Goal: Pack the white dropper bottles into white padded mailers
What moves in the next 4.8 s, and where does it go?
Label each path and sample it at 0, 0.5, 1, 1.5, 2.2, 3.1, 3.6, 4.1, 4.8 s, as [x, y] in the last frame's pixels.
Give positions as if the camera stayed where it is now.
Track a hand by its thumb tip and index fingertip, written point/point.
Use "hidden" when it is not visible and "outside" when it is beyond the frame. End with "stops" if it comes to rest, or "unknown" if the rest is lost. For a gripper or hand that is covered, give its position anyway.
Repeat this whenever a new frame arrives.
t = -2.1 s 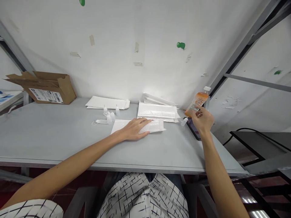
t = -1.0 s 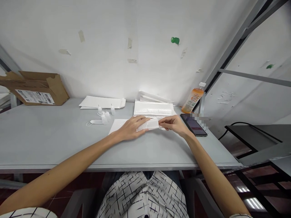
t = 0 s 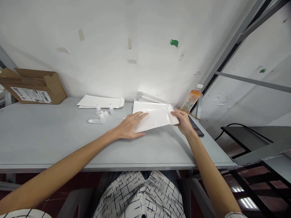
white padded mailer: [152, 120] [144, 118] [156, 105] [154, 107] stops
white padded mailer: [101, 101] [101, 101] [101, 101] [101, 101] [101, 101] [101, 101] [103, 102] [100, 94] [95, 79]
left hand: [145, 134]/[148, 113] [139, 126]/[146, 112] [142, 119]/[142, 111] [141, 121]/[141, 109] [142, 122]/[141, 106] [111, 95]/[113, 97] [90, 110]/[95, 103] unknown
right hand: [169, 113]/[176, 119] [160, 121]/[161, 125] [170, 106]/[173, 106] [166, 106]/[172, 105] [164, 108]/[167, 113] [164, 107]/[172, 105] [166, 105]/[172, 105] [166, 105]/[170, 107] [133, 107]/[136, 105]

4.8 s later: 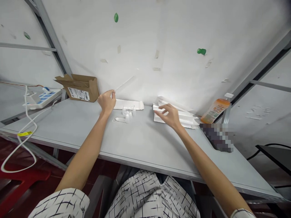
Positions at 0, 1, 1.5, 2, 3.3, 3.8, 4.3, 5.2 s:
white padded mailer: [125, 84] [122, 76] [127, 77] [127, 77] [128, 77] [128, 76] [128, 76] [177, 120]
white dropper bottle: hidden [131, 120] [135, 118] [134, 118] [131, 119] [131, 119] [131, 119] [194, 127]
white dropper bottle: hidden hidden [139, 119] [137, 121] [142, 126] stops
left hand: [113, 93]/[114, 91] [112, 92]/[113, 93] [115, 92]/[116, 94] [115, 92]/[116, 94] [115, 93]/[116, 95] [116, 93]/[117, 94] [116, 92]/[116, 94] [158, 120]/[161, 121]
right hand: [155, 110]/[158, 109] [134, 113]/[135, 116] [139, 113]/[139, 113] [138, 112]/[138, 115] [140, 118]/[140, 118] [140, 119]/[139, 119] [141, 117]/[139, 119] [203, 125]/[201, 125]

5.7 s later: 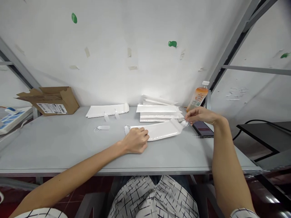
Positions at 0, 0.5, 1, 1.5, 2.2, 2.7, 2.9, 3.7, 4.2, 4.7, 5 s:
white padded mailer: [157, 130] [150, 130] [141, 130] [143, 130] [141, 130] [139, 130] stops
white dropper bottle: [183, 125] [176, 123] [173, 121] [167, 121] [168, 125] [162, 126] hidden hidden hidden hidden hidden
white dropper bottle: [185, 126] [178, 125] [175, 123] [177, 126] [177, 126] [174, 125] [173, 125] [168, 123] [160, 126] hidden hidden
left hand: [145, 140]/[144, 141] [148, 141]/[148, 128] [145, 134]/[141, 130] [156, 137]/[154, 127] [147, 127]/[154, 126] [145, 124]/[151, 122] [145, 122]/[150, 121] [146, 124]/[151, 123] [146, 124]/[150, 123] [153, 140]/[151, 123] [152, 138]/[152, 122]
right hand: [186, 121]/[186, 121] [180, 119]/[181, 120] [179, 121]/[181, 120] [176, 120]/[176, 120] [174, 125]/[175, 125] [162, 129]/[159, 128] [161, 127]/[158, 125] [170, 128]/[174, 129] [161, 128]/[159, 127] [159, 129]/[158, 128] [161, 130]/[160, 130]

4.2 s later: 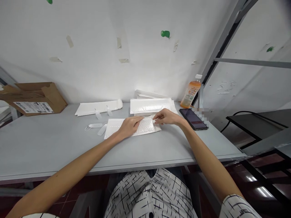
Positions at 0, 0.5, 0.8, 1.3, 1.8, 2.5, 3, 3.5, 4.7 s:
white padded mailer: [152, 106] [152, 106] [152, 106] [152, 106] [152, 106] [152, 105] [151, 100] [153, 102] [154, 101]
white padded mailer: [132, 127] [132, 127] [132, 127] [132, 126] [131, 126] [128, 124] [132, 114] hidden [148, 67]
left hand: [140, 120]/[145, 119] [148, 135]/[146, 118] [146, 134]/[147, 118] [146, 132]/[146, 118] [145, 130]/[147, 116] [141, 125]/[145, 115] [142, 115]/[145, 105] unknown
right hand: [155, 124]/[154, 122] [154, 124]/[153, 124] [155, 125]/[155, 125] [155, 123]/[154, 123] [153, 122]/[149, 120] [163, 113]/[159, 109] [159, 107]/[155, 104] [159, 107]/[156, 102] [168, 99]/[166, 102]

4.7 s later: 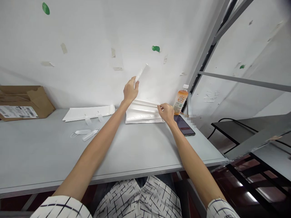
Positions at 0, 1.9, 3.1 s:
white padded mailer: [140, 76] [137, 98] [137, 98]

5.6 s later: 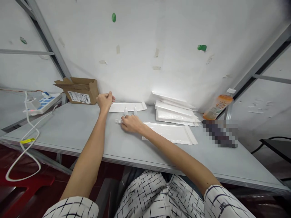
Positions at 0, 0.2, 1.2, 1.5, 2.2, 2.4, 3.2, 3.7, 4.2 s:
white padded mailer: [169, 133] [169, 133] [165, 131] [164, 131] [163, 129] stops
white dropper bottle: [125, 124] [149, 118] [194, 124] [196, 122] [186, 129] [185, 128] hidden hidden hidden
white dropper bottle: [121, 122] [147, 117] [200, 134] [200, 134] hidden hidden hidden hidden hidden
left hand: [111, 91]/[115, 97] [119, 90]/[122, 98] [176, 143]/[174, 130] [174, 137]/[175, 129] [172, 135]/[176, 127] stops
right hand: [123, 123]/[125, 122] [146, 119]/[148, 117] [192, 123]/[196, 126] [194, 119]/[201, 125] [186, 132]/[185, 131] [186, 130]/[183, 129] [184, 132]/[180, 129] [183, 133]/[179, 129] [184, 133]/[183, 132]

